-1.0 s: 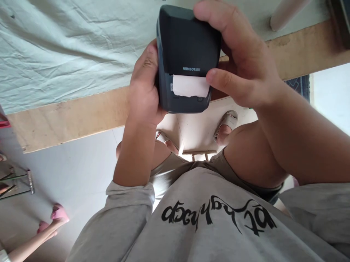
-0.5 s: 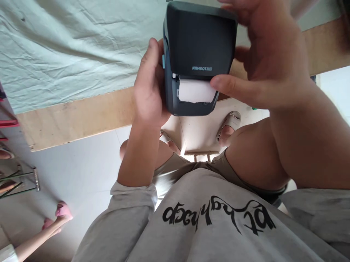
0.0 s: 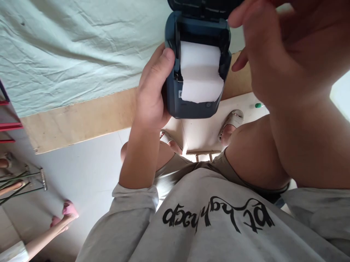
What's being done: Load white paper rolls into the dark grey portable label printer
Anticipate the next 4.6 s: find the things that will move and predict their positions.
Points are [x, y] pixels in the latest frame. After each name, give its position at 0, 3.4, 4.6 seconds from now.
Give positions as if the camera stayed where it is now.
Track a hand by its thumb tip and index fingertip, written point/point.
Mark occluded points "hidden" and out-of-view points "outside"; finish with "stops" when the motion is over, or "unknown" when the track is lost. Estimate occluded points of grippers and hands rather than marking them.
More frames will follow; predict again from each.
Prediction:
white paper roll with narrow core: [200, 62] hidden [248, 26]
left hand: [169, 41]/[193, 45] [172, 39]/[192, 41] [195, 90]/[180, 24]

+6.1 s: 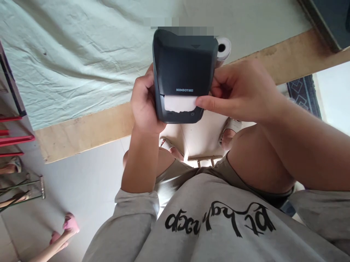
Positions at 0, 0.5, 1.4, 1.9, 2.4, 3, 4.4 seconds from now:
dark grey portable label printer: [183, 75] [184, 74] [177, 71] [181, 74] [182, 74] [182, 74] [209, 69]
white paper roll with narrow core: [223, 50] [223, 50] [223, 50] [223, 50] [223, 50] [227, 47] [237, 38]
white paper roll with wide core: hidden [187, 69] [198, 67] [234, 46] [268, 26] stops
left hand: [154, 68]/[163, 84] [163, 71]/[176, 58] [159, 68]/[175, 63] [161, 67]/[173, 63] [160, 67]/[174, 65] [160, 66]/[174, 65] [198, 54]/[207, 53]
right hand: [198, 104]/[223, 95] [214, 52]/[215, 50] [202, 84]/[196, 43] unknown

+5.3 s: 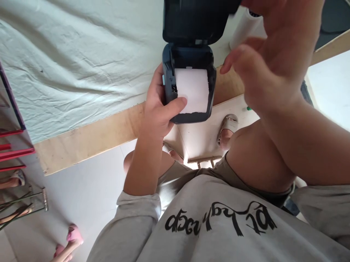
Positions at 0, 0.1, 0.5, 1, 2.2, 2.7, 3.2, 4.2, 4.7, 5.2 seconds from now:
dark grey portable label printer: [188, 79] [190, 72] [188, 82] [190, 81] [193, 81] [194, 85] [190, 80] [189, 82] stops
white paper roll with narrow core: [192, 86] [192, 87] hidden hidden [196, 80] [199, 86] [305, 27] [227, 59] stops
white paper roll with wide core: [245, 26] [245, 26] [245, 26] [245, 26] [245, 26] [245, 26] [245, 26] [245, 26] [230, 35] [210, 46]
left hand: [186, 96]/[176, 61] [186, 96]/[175, 61] [179, 82]/[181, 70] [159, 69]/[180, 66] [173, 78]/[181, 57] [178, 84]/[185, 61] [169, 76]/[170, 52] [171, 78]/[171, 54] [172, 77]/[173, 56] [173, 76]/[174, 54]
right hand: [247, 51]/outside [243, 53]/outside [203, 91]/[203, 42] [209, 89]/[204, 40] [234, 41]/[223, 37] [201, 88]/[203, 68] outside [273, 28]/outside unknown

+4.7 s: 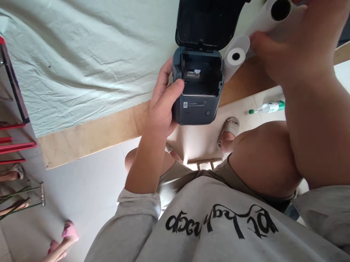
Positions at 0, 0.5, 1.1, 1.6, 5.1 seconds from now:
dark grey portable label printer: [197, 83] [198, 83] [191, 82] [198, 81] [180, 87]
white paper roll with wide core: [243, 34] [222, 49] [194, 82] hidden hidden
left hand: [181, 76]/[182, 55] [182, 74]/[184, 53] [192, 91]/[182, 57] [191, 102]/[179, 58] [154, 87]/[159, 89]

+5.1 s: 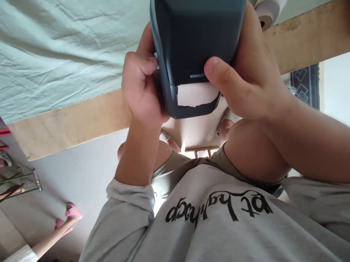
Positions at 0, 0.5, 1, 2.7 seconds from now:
dark grey portable label printer: [196, 55] [198, 52] [204, 57] [206, 49]
left hand: [155, 53]/[166, 53] [163, 48]/[176, 61] [180, 17]/[214, 20] [176, 0]/[210, 19]

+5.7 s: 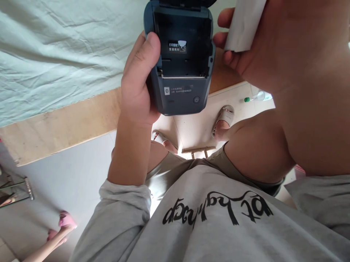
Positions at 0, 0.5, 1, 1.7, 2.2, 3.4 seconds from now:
white paper roll with narrow core: hidden [241, 15] [201, 12] [181, 62] [186, 66] hidden
left hand: [147, 29]/[178, 33] [145, 23]/[180, 37] [164, 56]/[162, 14] [165, 70]/[156, 3] [170, 23]/outside [140, 31]/[161, 50]

